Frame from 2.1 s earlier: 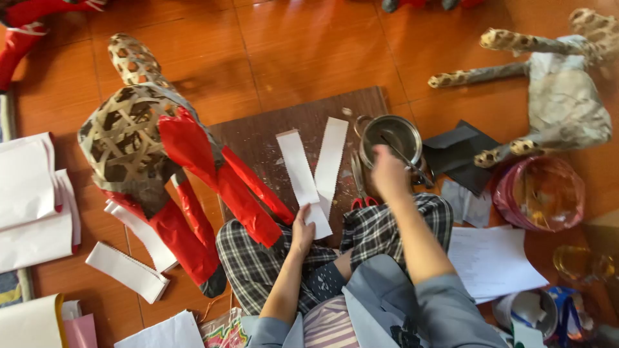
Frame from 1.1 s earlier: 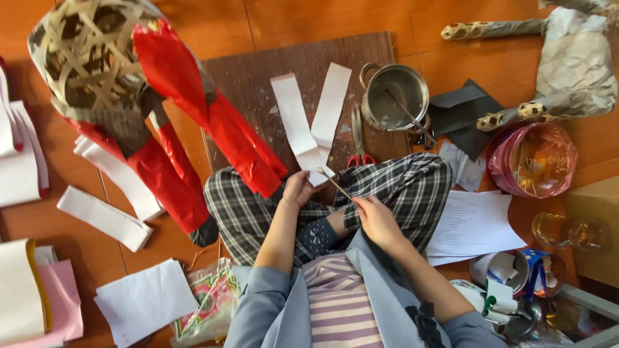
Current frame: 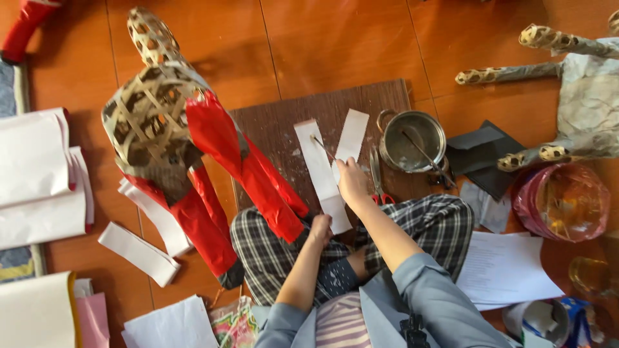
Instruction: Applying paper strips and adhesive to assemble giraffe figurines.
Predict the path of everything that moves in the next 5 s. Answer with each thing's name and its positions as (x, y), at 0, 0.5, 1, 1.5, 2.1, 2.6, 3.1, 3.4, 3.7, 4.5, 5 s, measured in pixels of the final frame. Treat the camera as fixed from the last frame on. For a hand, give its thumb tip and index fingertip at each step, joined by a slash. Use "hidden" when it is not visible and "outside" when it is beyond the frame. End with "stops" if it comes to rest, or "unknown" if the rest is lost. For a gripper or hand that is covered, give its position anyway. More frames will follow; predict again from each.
white-backed red paper strip: (322, 176) (321, 177) (319, 172) (338, 168) (345, 183) (301, 239) (275, 288) (231, 221) (198, 160) (181, 173) (194, 163)
thin glue applicator stick: (324, 148) (328, 138) (378, 173) hidden hidden hidden hidden hidden hidden hidden hidden
left hand: (332, 215)/(335, 208) (333, 215)/(334, 210) (328, 209)/(332, 202) (332, 179)/(343, 171) (333, 191)/(345, 184) (247, 253)/(255, 185) (224, 289)/(222, 284) (206, 241)/(204, 231) (155, 201)/(151, 197) (162, 195)/(164, 196) (177, 175)/(177, 177)
right hand: (343, 172)/(338, 161) (347, 159)/(341, 148) (384, 199)/(379, 190) (359, 190)/(353, 182) (377, 171)/(370, 167) (365, 239)/(358, 230) (325, 299)/(331, 292) (249, 225)/(246, 223) (203, 151)/(210, 151) (192, 153)/(198, 156) (200, 157)/(204, 159)

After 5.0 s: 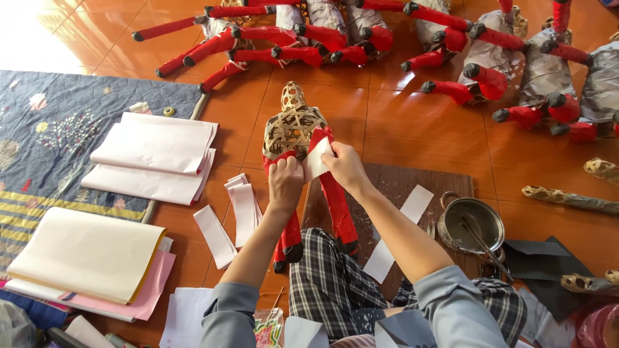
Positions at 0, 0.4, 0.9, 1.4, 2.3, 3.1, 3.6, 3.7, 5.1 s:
woven bamboo giraffe with red legs: (297, 145) (297, 145) (303, 142) (304, 146) (309, 146) (302, 147) (315, 162) stops
white-backed red paper strip: (315, 160) (289, 157) (281, 155) (281, 165) (287, 167) (285, 176) stops
white-backed red paper strip: (399, 234) (399, 234) (399, 234) (399, 234) (399, 234) (399, 234) (399, 234) (414, 242) (408, 251)
thin glue applicator stick: hidden hidden hidden hidden hidden hidden hidden (488, 245) (427, 230)
left hand: (296, 169)/(296, 170) (294, 171)/(288, 159) (268, 159)/(270, 157) (264, 157)/(258, 151) (278, 144)/(284, 153) (290, 248)/(288, 228) (364, 296)/(366, 281) (379, 289)/(373, 274) (382, 297)/(385, 283)
right hand: (324, 155)/(324, 158) (286, 142)/(291, 149) (291, 171)/(301, 138) (293, 161)/(301, 136) (295, 159)/(303, 131) (333, 251)/(344, 218) (444, 268)/(442, 252) (491, 268)/(490, 259) (436, 246)/(428, 259)

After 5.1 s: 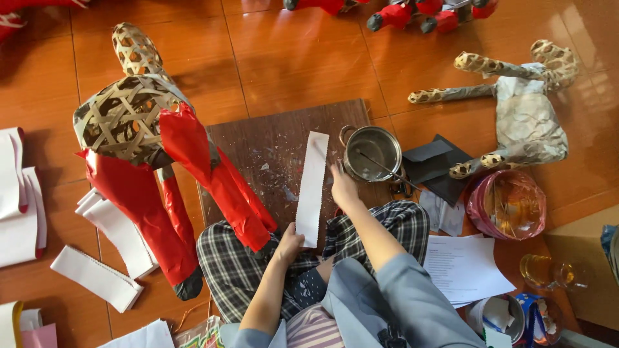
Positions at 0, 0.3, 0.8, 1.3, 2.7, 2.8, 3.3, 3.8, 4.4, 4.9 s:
white-backed red paper strip: (311, 189) (310, 191) (308, 187) (311, 184) (315, 199) (316, 198) (315, 201) (312, 203) (273, 219) (193, 194)
thin glue applicator stick: (324, 157) (321, 187) (320, 166) (316, 254) (323, 159) (320, 158) (342, 177) (363, 164) (364, 204) (364, 204)
left hand: (305, 235)/(304, 221) (305, 236)/(305, 223) (304, 233)/(306, 221) (300, 223)/(307, 221) (308, 234)/(316, 234) (309, 235)/(316, 234) (308, 236)/(316, 235) (306, 233)/(314, 228) (254, 214)/(258, 198) (150, 235)/(168, 211)
right hand: (335, 170)/(333, 183) (336, 202)/(334, 196) (334, 192)/(331, 179) (343, 282)/(335, 266) (331, 183)/(330, 172) (328, 177)/(332, 170) (336, 189)/(336, 181) (373, 191)/(374, 179) (289, 243)/(284, 238) (191, 205)/(195, 212)

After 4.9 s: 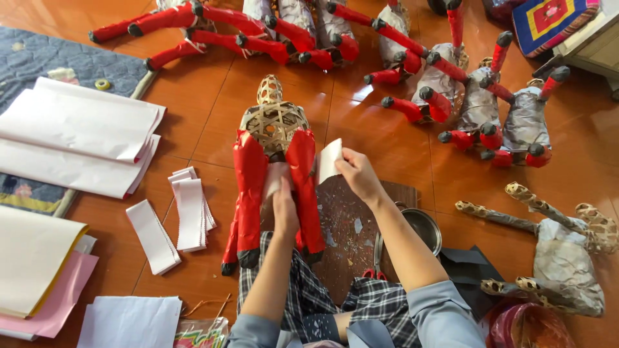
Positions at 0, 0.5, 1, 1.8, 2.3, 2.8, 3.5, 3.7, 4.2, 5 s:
woven bamboo giraffe with red legs: (274, 145) (282, 139) (305, 146) (312, 144) (307, 143) (308, 139) (300, 139) (301, 140) (303, 140) (306, 145)
white-backed red paper strip: (327, 162) (291, 166) (312, 171) (313, 175) (306, 169) (345, 147) (320, 151) (320, 150) (325, 155) (328, 160)
left hand: (282, 178)/(295, 171) (303, 162)/(301, 157) (320, 188)/(321, 185) (305, 172)/(314, 165) (321, 164)/(316, 154) (347, 172)/(345, 142) (317, 142)/(317, 139) (314, 140)/(316, 143) (316, 144)/(320, 144) (314, 166)/(297, 145)
right hand: (337, 161)/(336, 167) (328, 167)/(327, 173) (335, 162)/(337, 167) (327, 186)/(326, 168) (359, 155)/(350, 152) (351, 158)/(345, 156) (332, 152)/(330, 155) (333, 150)/(334, 152) (340, 143)/(334, 149) (362, 141)/(348, 141)

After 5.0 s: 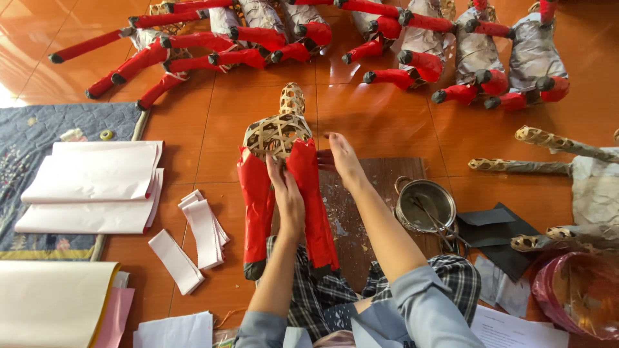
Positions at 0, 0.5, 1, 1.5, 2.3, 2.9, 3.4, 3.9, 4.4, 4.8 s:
woven bamboo giraffe with red legs: (279, 152) (286, 152) (283, 156) (288, 154) (282, 148) (391, 109) outside outside outside outside
left hand: (287, 171)/(267, 154) (337, 215)/(314, 191) (285, 242)/(299, 228) (255, 257)/(272, 242) (251, 261)/(270, 247) (370, 272)/(357, 208) (308, 264)/(296, 242) unknown
right hand: (333, 133)/(323, 136) (294, 164)/(321, 122) (296, 165)/(333, 129) (329, 251)/(332, 209) (317, 260)/(327, 214) (345, 225)/(355, 205) (377, 135)/(377, 126) (370, 52)/(374, 35) (432, 195)/(428, 187) (555, 252)/(552, 254)

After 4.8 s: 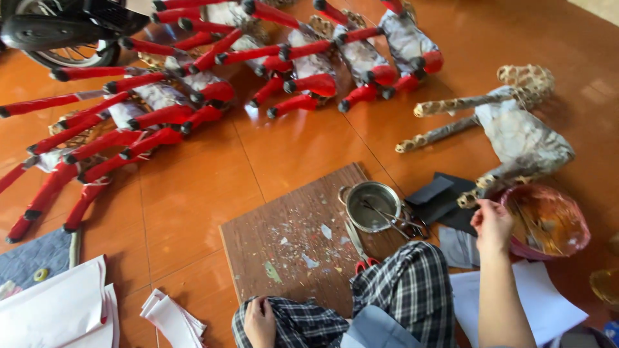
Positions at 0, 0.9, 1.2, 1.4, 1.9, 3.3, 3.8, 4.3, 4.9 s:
woven giraffe with grey paper and bare legs: (522, 135) (530, 133) (533, 116) (534, 69) (242, 170) (233, 227) stops
black paper sheet: (430, 193) (430, 193) (430, 193) (430, 193) (430, 193) (440, 221) hidden hidden (351, 269)
right hand: (477, 200)/(476, 203) (484, 159)/(483, 164) (521, 148)/(510, 152) (505, 171)/(504, 163) (285, 261)/(286, 251) (442, 207)/(448, 220) unknown

